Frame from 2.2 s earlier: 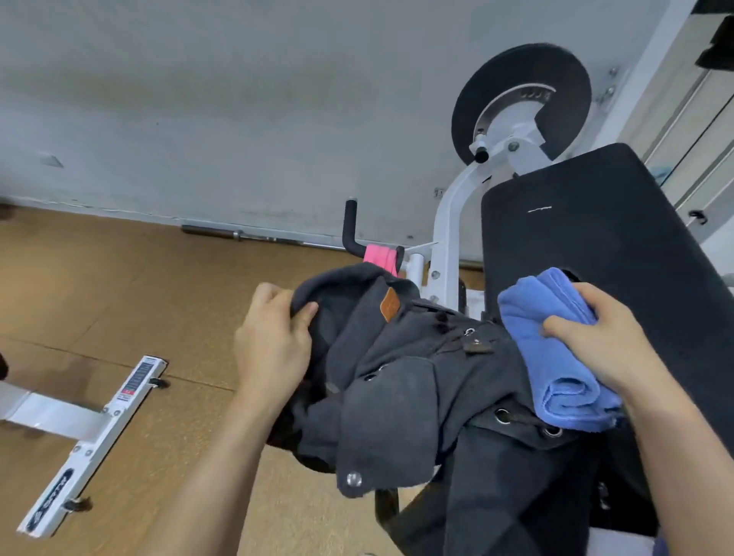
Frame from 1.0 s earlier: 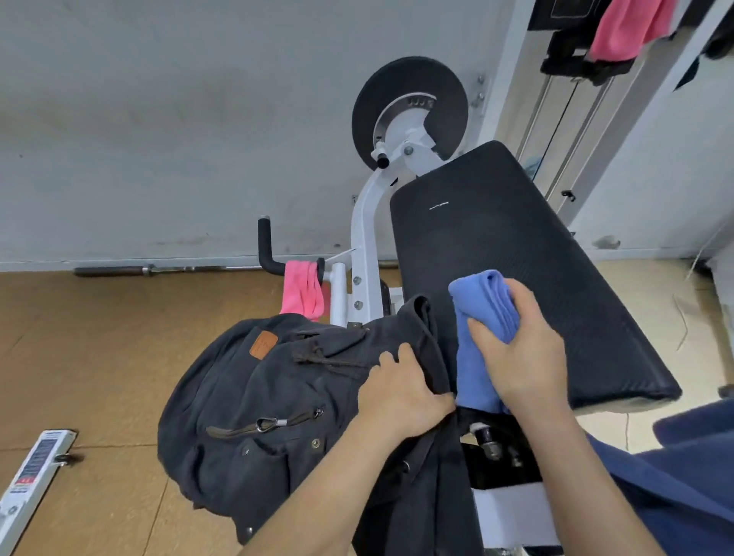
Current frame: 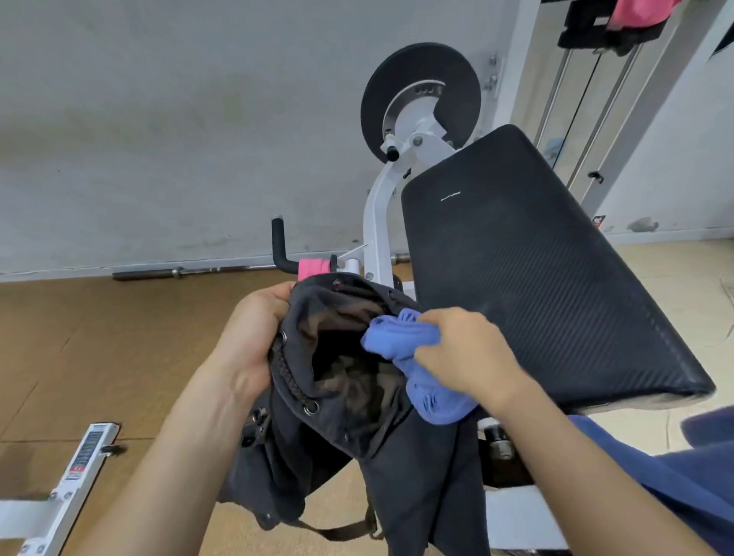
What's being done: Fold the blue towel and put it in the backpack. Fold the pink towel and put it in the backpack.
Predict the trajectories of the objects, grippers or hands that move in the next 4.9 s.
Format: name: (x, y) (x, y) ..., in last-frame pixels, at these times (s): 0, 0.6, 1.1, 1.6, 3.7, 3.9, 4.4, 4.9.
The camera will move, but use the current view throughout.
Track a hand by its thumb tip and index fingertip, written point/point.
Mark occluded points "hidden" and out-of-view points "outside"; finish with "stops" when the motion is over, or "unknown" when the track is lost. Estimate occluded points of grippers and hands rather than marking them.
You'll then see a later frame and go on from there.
blue towel: (413, 361) (424, 453) (366, 362) (361, 360) hidden hidden hidden hidden
blue towel: (677, 481) (677, 481) (677, 481) (677, 481) (699, 383) outside (553, 285) (551, 54)
dark gray canvas backpack: (338, 407) (337, 418) (334, 432) (333, 426) (304, 396) stops
left hand: (309, 319)/(336, 296) (300, 272)/(296, 291) (323, 325)/(327, 311) (316, 304)/(323, 283) unknown
right hand: (433, 346)/(428, 341) (402, 405)/(404, 409) (379, 367)/(379, 349) (379, 377)/(375, 362) outside unknown

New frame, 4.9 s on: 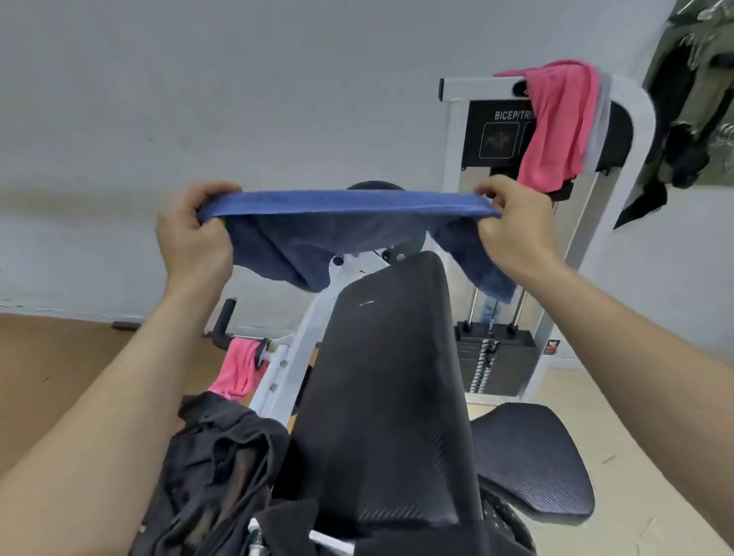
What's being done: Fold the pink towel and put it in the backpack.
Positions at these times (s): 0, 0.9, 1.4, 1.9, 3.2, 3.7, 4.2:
blue towel: (356, 224) (365, 361) (373, 361) (378, 369) (348, 375) (349, 380) (411, 387)
left hand: (215, 231)/(240, 191) (342, 405)/(350, 405) (457, 395)/(457, 372) (490, 396)/(485, 404) (365, 402)/(352, 392) (410, 425)/(409, 420) (492, 406)/(513, 401)
right hand: (489, 213)/(470, 196) (459, 370)/(452, 415) (497, 380)/(486, 369) (508, 382)/(496, 372) (378, 334)/(373, 322) (402, 325)/(398, 304) (498, 324)/(496, 317)

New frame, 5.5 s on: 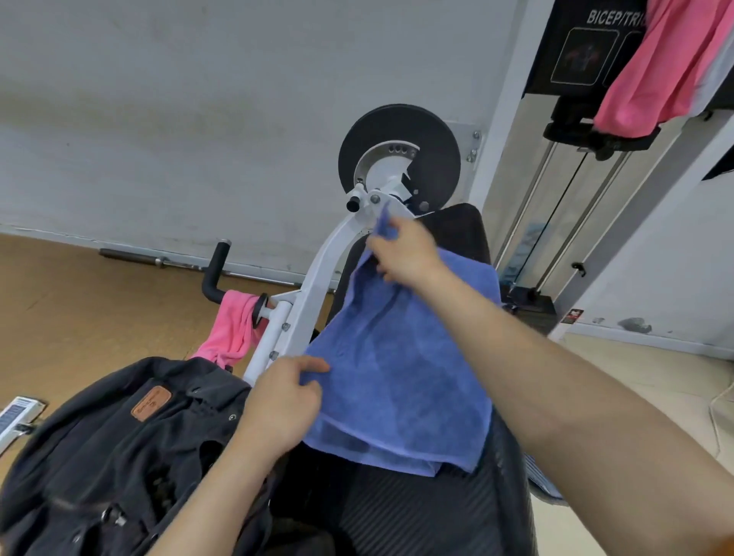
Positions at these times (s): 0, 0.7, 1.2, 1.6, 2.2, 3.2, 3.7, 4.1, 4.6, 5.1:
blue towel: (401, 367) (385, 373) (386, 371) (311, 386) (411, 409) (446, 139) (418, 298) (415, 305) stops
left hand: (304, 385)/(333, 365) (336, 377)/(320, 369) (361, 328)/(393, 287) (359, 287)/(391, 279) (344, 374)/(342, 350) (316, 108)/(313, 111) (331, 356)/(319, 357) (306, 378)/(323, 389) (347, 371)/(335, 372) (340, 363)/(337, 369)
right hand: (374, 240)/(376, 237) (434, 325)/(443, 289) (436, 316)/(407, 248) (364, 341)/(320, 280) (494, 344)/(491, 344) (604, 78)/(573, 84) (535, 363)/(508, 349) (524, 367)/(515, 363) (507, 336)/(504, 341) (510, 337)/(521, 335)

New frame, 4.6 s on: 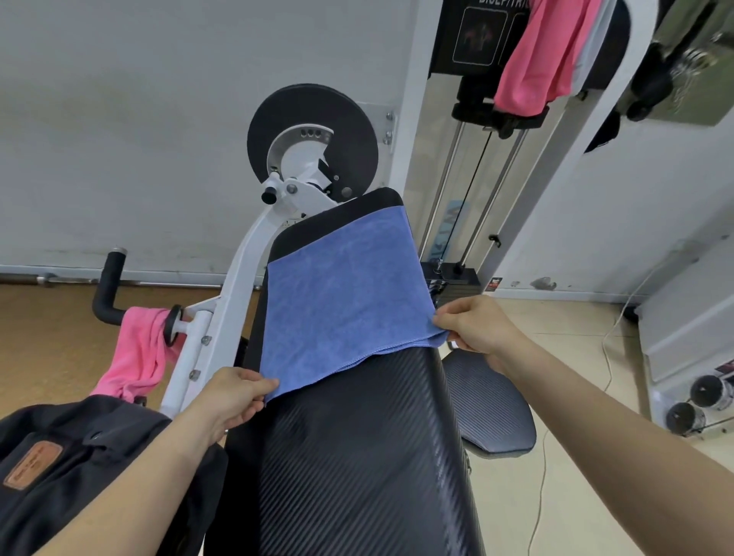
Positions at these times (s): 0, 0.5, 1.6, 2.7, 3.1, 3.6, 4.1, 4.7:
blue towel: (344, 300) (347, 301) (347, 300) (347, 335) (345, 326) (358, 396) (355, 337) (362, 344)
left hand: (279, 380)/(267, 383) (271, 373)/(268, 379) (280, 386)/(265, 386) (278, 457)/(304, 421) (296, 440)/(303, 416) (280, 451)/(277, 464) (264, 306)/(263, 308) (282, 326)/(284, 306)
right hand: (436, 319)/(434, 324) (438, 320)/(447, 317) (431, 331)/(438, 338) (457, 392)/(448, 381) (434, 376)/(419, 380) (449, 419)/(447, 431) (430, 272)/(431, 278) (422, 287)/(427, 284)

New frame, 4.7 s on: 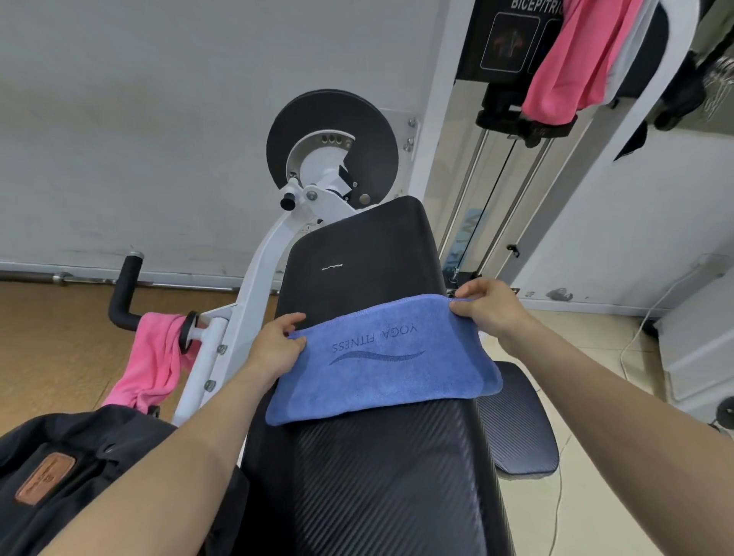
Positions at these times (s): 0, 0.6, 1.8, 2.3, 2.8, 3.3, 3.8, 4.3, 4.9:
blue towel: (384, 360) (372, 247) (384, 364) (382, 368) (369, 366) (360, 374) (408, 367) (408, 370) (411, 346)
left hand: (302, 338)/(304, 317) (251, 285)/(252, 273) (291, 397)/(305, 390) (281, 416)/(304, 410) (304, 372)/(302, 379) (302, 334)/(302, 311) (382, 355)/(389, 332) (385, 372)/(376, 344) (399, 359)/(400, 273)
right hand: (450, 302)/(455, 299) (495, 259)/(493, 254) (480, 406)/(469, 397) (477, 401)/(470, 400) (391, 345)/(395, 304) (342, 337)/(333, 335) (428, 308)/(435, 308) (416, 337)/(421, 332) (400, 301)/(395, 306)

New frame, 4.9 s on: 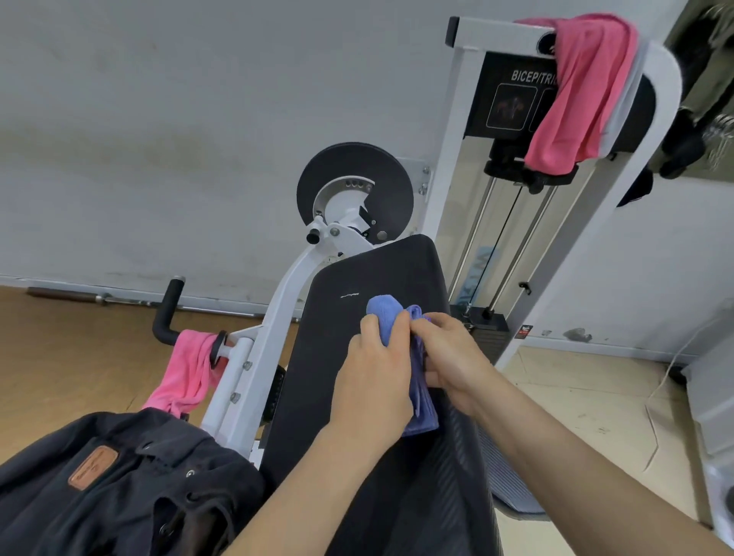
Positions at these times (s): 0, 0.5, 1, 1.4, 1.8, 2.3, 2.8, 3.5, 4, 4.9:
blue towel: (413, 361) (368, 411) (238, 502) outside (211, 515) (141, 540) outside (165, 550) outside (191, 497)
dark gray canvas backpack: (132, 487) (132, 487) outside outside outside (126, 553) (151, 550) outside outside outside
left hand: (402, 372)/(405, 298) (348, 422)/(334, 323) outside outside outside (44, 496)/(24, 539) (26, 470)/(51, 469) (29, 476)/(20, 474) outside/(154, 480) (89, 463)/(140, 414)
right hand: (405, 322)/(401, 327) (337, 382)/(325, 377) (246, 525)/(216, 512) outside (171, 475)/(192, 464) outside/(129, 518) (133, 529)/(120, 534) outside outside (131, 548)/(135, 534)

